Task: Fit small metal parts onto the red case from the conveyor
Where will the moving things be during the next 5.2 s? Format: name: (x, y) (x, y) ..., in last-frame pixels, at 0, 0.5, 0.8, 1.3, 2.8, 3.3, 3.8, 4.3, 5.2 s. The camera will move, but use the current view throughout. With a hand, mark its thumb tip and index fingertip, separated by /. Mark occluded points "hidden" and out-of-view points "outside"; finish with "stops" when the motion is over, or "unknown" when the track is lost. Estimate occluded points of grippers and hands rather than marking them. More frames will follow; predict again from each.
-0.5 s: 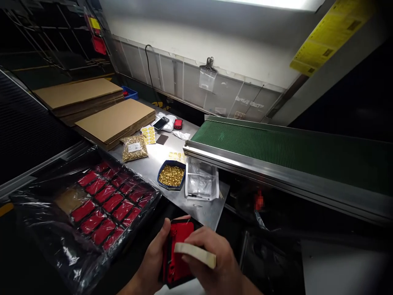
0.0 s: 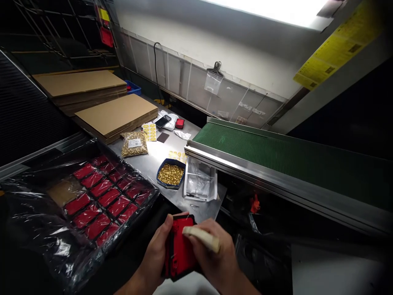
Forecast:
red and black plastic case: (181, 247) (183, 250) (181, 257) (171, 269) outside outside (145, 291) (162, 288) (183, 286)
flat beige pad: (201, 238) (213, 231) (208, 223) (203, 215) stops
small metal clippers: (194, 205) (194, 205) (194, 205) (194, 205) (194, 205) (195, 207) (193, 208) (200, 229) (216, 254)
left hand: (172, 218)/(185, 217) (174, 216)/(188, 217) (171, 220)/(192, 224) outside/(178, 240) outside/(160, 255) outside/(147, 260) outside/(151, 253) (164, 288)/(170, 250) (185, 283)/(193, 248)
right hand: (191, 248)/(189, 246) (206, 237)/(206, 232) (209, 221)/(210, 222) (201, 217)/(199, 217) (196, 215)/(198, 210) (196, 209)/(197, 209) (191, 208)/(192, 207) (196, 238)/(197, 221) (215, 263)/(214, 247)

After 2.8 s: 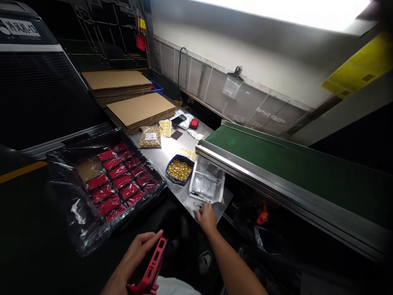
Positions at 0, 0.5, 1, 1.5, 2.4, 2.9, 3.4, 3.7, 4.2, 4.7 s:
red and black plastic case: (152, 265) (144, 268) (148, 258) (164, 257) (183, 258) (182, 262) (182, 262) (182, 262) stops
small metal clippers: (198, 211) (199, 205) (197, 204) (198, 216) (210, 238) (218, 234) (210, 243) (209, 243) (212, 247) (209, 249)
left hand: outside/(163, 232) (156, 293)/(151, 233) (161, 275)/(156, 227) (164, 260)/(173, 226) (183, 260)/(195, 227) (182, 265)/(196, 232) (181, 263)/(195, 231) (183, 264)/(196, 231) (180, 268)/(199, 232) (180, 269)/(202, 234)
right hand: (199, 211)/(202, 207) (200, 206)/(201, 207) (196, 204)/(197, 203) (198, 223)/(201, 209) (214, 246)/(215, 233) (222, 244)/(222, 231) (214, 252)/(218, 236) (216, 248)/(219, 238) (216, 261)/(218, 240) (214, 260)/(215, 242)

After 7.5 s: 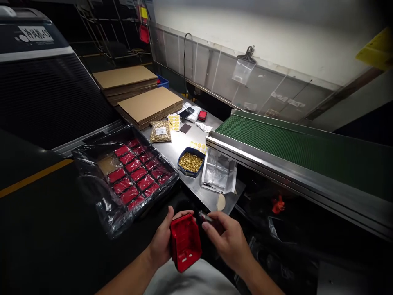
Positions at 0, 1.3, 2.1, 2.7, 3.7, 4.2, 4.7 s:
red and black plastic case: (186, 242) (189, 272) (194, 252) (209, 240) (226, 242) (217, 271) (209, 257)
small metal clippers: (206, 217) (185, 237) (185, 283) (220, 207) (251, 213) (228, 230) (241, 213)
left hand: (175, 206)/(193, 211) (176, 207)/(202, 220) (179, 204)/(203, 223) (197, 229)/(203, 213) (213, 249)/(210, 237) (226, 274)/(229, 242) (209, 288)/(214, 225)
right hand: (206, 225)/(206, 223) (191, 243)/(184, 231) (189, 292)/(190, 275) (226, 207)/(218, 218) (259, 217)/(240, 220) (241, 235)/(228, 236) (245, 219)/(237, 217)

